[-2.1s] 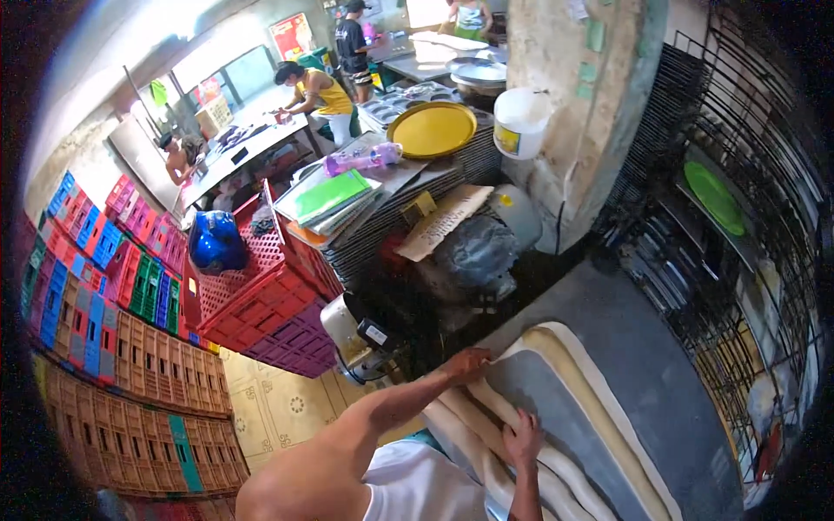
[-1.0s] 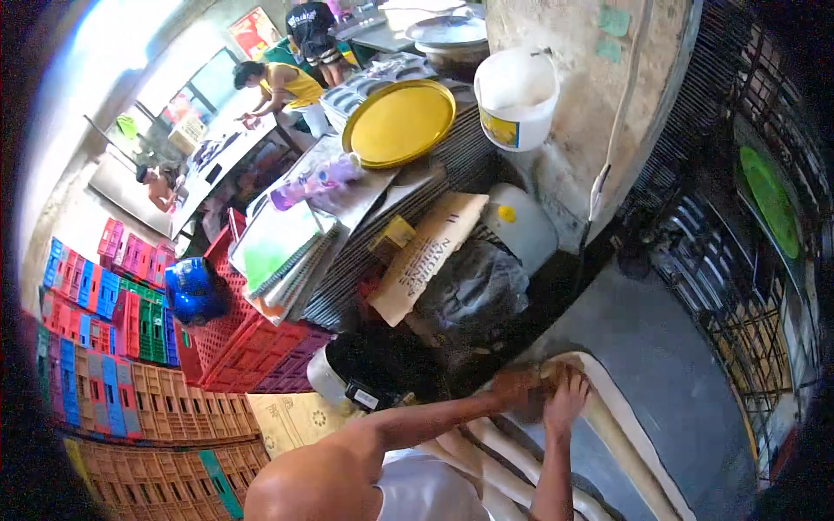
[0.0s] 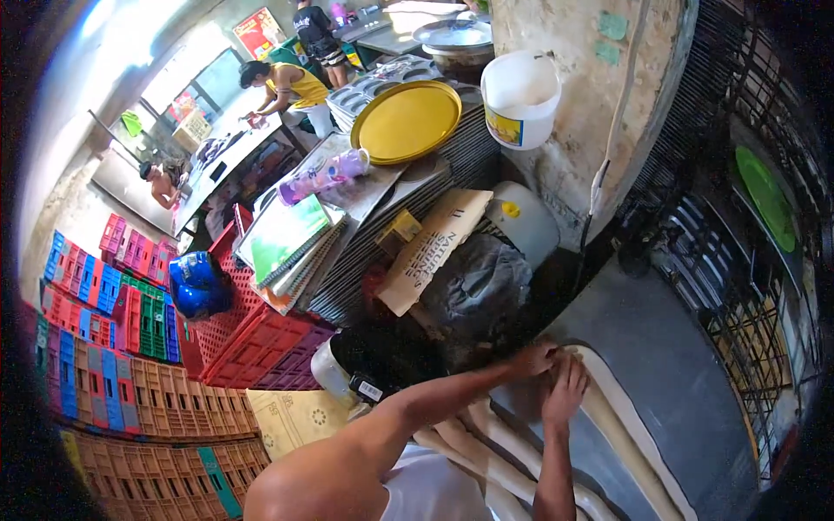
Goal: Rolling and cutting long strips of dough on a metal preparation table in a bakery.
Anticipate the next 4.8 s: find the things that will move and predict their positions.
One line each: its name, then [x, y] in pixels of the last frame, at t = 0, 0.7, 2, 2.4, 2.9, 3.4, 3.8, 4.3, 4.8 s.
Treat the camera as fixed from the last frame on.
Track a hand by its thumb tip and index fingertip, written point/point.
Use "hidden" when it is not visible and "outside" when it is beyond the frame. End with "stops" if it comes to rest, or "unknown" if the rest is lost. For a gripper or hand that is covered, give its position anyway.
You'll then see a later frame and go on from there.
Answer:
long dough sheet with rolled edge: [616, 423] [638, 458] [633, 451] [633, 456] [648, 464] [642, 478] [651, 472] stops
left hand: [557, 357]/[560, 349] [555, 370]/[570, 358] [576, 374]/[591, 358] [582, 378]/[598, 366] [581, 396]/[597, 383] [598, 407]/[617, 393] [595, 406]/[616, 388] [608, 420]/[625, 409] [612, 431]/[629, 414]
right hand: [558, 372]/[567, 352] [565, 371]/[571, 355] [587, 382]/[597, 365] [583, 395]/[603, 376] [597, 390]/[604, 375] [612, 414]/[615, 394] [611, 406]/[622, 383] [612, 433]/[626, 411] [613, 440]/[632, 424]

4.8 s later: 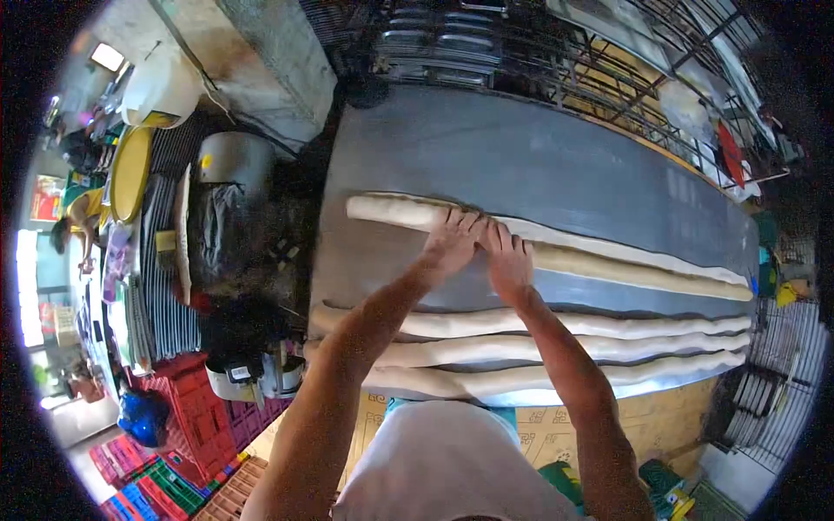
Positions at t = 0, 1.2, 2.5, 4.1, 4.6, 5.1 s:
long dough sheet with rolled edge: [560, 253] [562, 252] [569, 246] [586, 249] [591, 247] [557, 243]
left hand: [472, 242]/[476, 215] [521, 250]/[521, 229] [543, 256]/[545, 225] [581, 267]/[587, 242] [587, 269]/[592, 244] [590, 244]/[596, 241]
right hand: [485, 248]/[487, 220] [526, 251]/[522, 229] [549, 257]/[557, 230] [582, 251]/[575, 236] [599, 263]/[598, 239] [599, 260]/[603, 233]

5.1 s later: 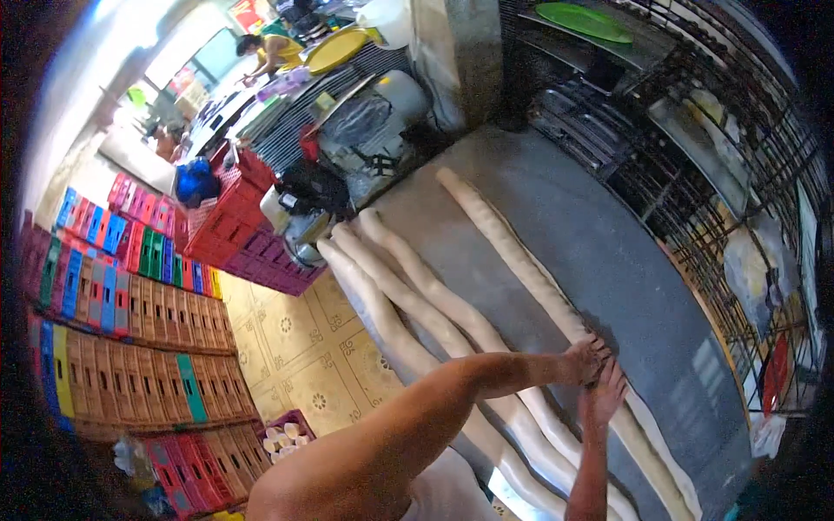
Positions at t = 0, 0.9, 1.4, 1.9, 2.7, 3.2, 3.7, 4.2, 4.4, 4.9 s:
long dough sheet with rolled edge: [576, 332] [591, 340] [593, 348] [615, 378] [602, 365] [592, 350] [623, 397] [636, 420] [634, 418] [639, 427]
left hand: [598, 353]/[605, 357] [604, 393]/[620, 373] [615, 415]/[627, 401] [610, 423]/[634, 402] [619, 432]/[642, 415] [626, 443]/[650, 426] [630, 444]/[637, 424] [630, 454]/[654, 434] [632, 464]/[656, 447] [639, 466]/[660, 451]
right hand: [595, 379]/[617, 360] [611, 399]/[624, 383] [621, 418]/[635, 399] [633, 410]/[637, 394] [633, 429]/[647, 409] [640, 440]/[646, 424] [643, 450]/[656, 434] [638, 463]/[652, 451] [643, 458]/[644, 444] [649, 468]/[661, 459]

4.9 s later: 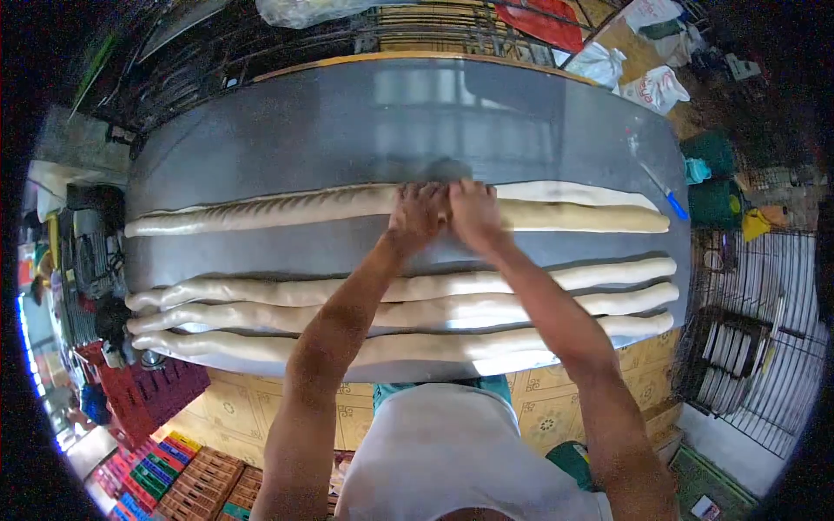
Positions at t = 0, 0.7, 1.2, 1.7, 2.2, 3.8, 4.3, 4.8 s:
long dough sheet with rolled edge: [380, 201] [412, 201] [412, 202] [442, 200] [453, 200] [502, 198] [525, 196] [529, 194]
left hand: [443, 222]/[443, 189] [463, 228]/[464, 191] [476, 225]/[478, 189] [497, 220]/[498, 183] [505, 220]/[505, 186] [559, 220]/[565, 189] [571, 221]/[574, 188] [581, 222]/[584, 189]
right hand: [454, 213]/[457, 193] [467, 210]/[461, 183] [486, 218]/[482, 188] [514, 215]/[510, 190] [521, 218]/[520, 190] [571, 210]/[568, 192] [580, 212]/[575, 195] [601, 214]/[606, 198]

